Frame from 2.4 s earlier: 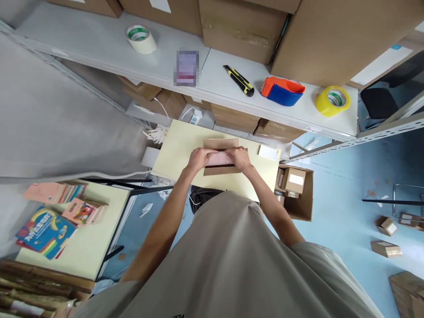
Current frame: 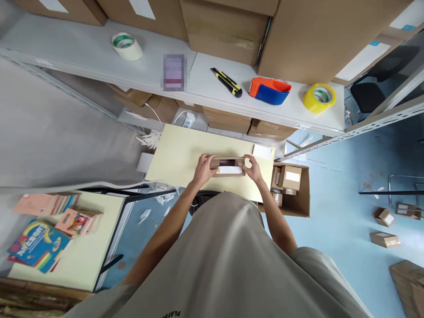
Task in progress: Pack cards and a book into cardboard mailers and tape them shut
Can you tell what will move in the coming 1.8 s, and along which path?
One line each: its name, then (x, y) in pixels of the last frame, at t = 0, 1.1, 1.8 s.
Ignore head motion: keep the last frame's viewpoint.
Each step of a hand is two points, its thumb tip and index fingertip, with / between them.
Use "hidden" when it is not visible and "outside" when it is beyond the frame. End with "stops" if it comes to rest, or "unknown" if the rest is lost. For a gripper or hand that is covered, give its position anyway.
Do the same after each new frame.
left hand: (217, 169)/(215, 156) (216, 166)/(214, 167) (250, 117)/(247, 115)
right hand: (239, 163)/(242, 156) (244, 169)/(243, 168) (268, 102)/(271, 92)

